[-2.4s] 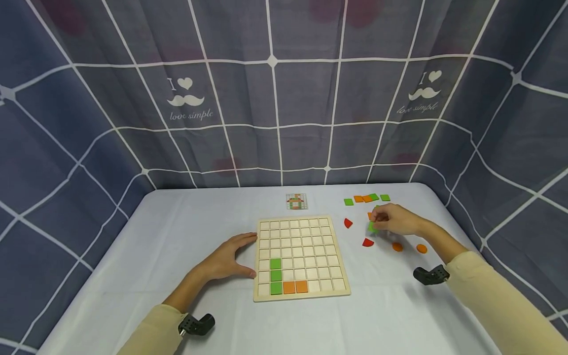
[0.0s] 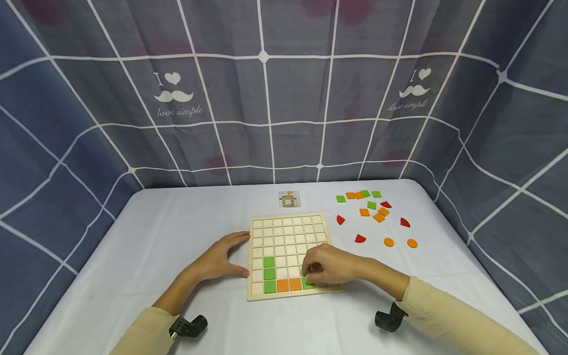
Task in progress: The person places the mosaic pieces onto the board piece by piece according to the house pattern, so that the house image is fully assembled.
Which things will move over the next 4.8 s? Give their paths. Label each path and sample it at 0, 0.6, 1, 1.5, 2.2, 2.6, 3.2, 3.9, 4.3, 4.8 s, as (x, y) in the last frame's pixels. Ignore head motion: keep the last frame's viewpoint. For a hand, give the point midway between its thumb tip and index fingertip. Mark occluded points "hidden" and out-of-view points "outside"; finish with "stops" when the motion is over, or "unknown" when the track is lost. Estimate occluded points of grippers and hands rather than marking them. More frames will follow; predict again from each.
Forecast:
green square tile: (341, 198) (341, 198) (341, 198) (341, 198) (339, 202) (335, 205) (327, 217) (311, 248) (307, 262) (306, 271)
right hand: (304, 282) (320, 240) (335, 208) (340, 199) (339, 202) (336, 204) (328, 217) (311, 249) (305, 263) (303, 271)

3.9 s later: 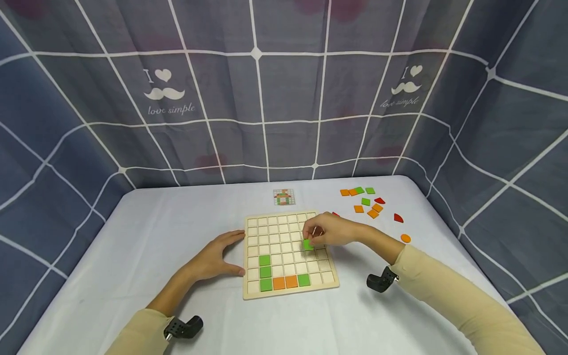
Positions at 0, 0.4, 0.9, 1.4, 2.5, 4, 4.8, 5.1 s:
green square tile: (307, 245) (303, 259) (302, 268) stops
green square tile: (366, 201) (366, 201) (366, 201) (366, 201) hidden (362, 200) (338, 211) (324, 224)
right hand: (307, 246) (301, 260) (299, 268) (300, 269) (345, 202) (361, 200) (338, 211) (325, 223)

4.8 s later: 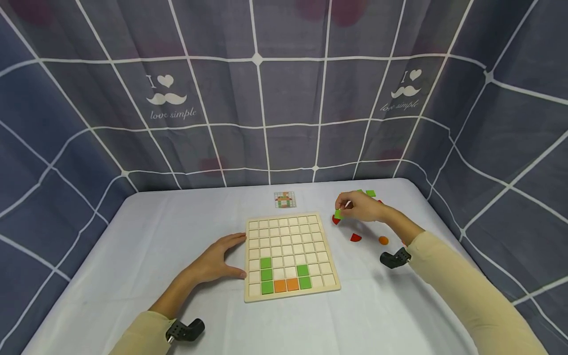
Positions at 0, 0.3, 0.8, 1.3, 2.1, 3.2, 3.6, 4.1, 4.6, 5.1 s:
green square tile: (338, 214) (325, 227) (309, 244) (300, 257) stops
orange square tile: (359, 212) (359, 212) (359, 212) (359, 212) (359, 212) (359, 212) (359, 212) (359, 211) (351, 211) (332, 218)
right hand: (339, 214) (325, 225) (309, 244) (299, 257) (297, 260) (330, 215) (351, 207) (359, 211) (353, 212) (334, 218)

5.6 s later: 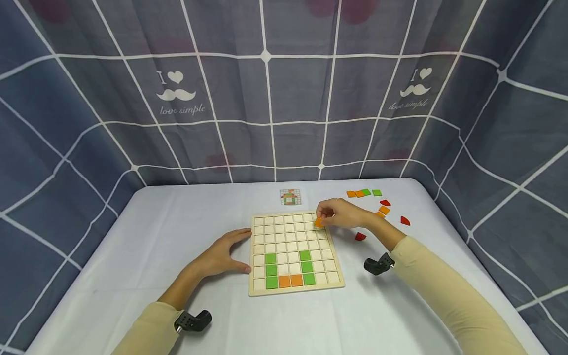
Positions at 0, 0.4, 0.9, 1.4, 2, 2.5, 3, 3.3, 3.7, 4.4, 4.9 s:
orange square tile: (319, 223) (296, 233) (276, 242) (270, 248) stops
right hand: (319, 224) (296, 234) (275, 244) (266, 249) (275, 246) (307, 235) (347, 218) (367, 212) (379, 216) (378, 219) (371, 216)

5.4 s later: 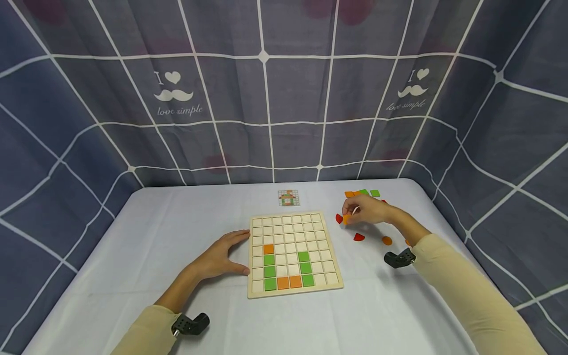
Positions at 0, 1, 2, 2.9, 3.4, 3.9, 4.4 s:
orange square tile: (346, 219) (303, 233) (279, 249) stops
right hand: (346, 221) (301, 234) (275, 249) (294, 243) (334, 220) (375, 209) (385, 214)

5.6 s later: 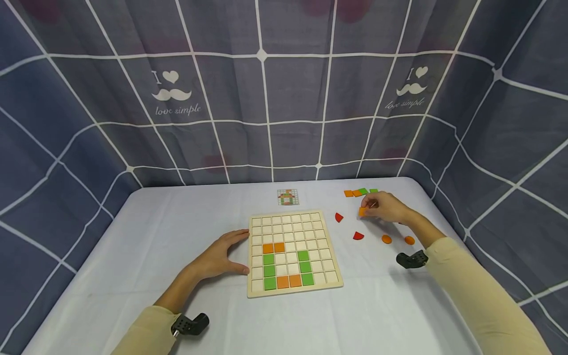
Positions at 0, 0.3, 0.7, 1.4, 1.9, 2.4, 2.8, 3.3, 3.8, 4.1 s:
orange square tile: (362, 212) (351, 214) (340, 219) (311, 233) (296, 242) (291, 246) stops
right hand: (363, 213) (351, 216) (340, 220) (311, 234) (295, 244) (287, 248) (289, 248) (316, 219) (346, 193) (349, 191)

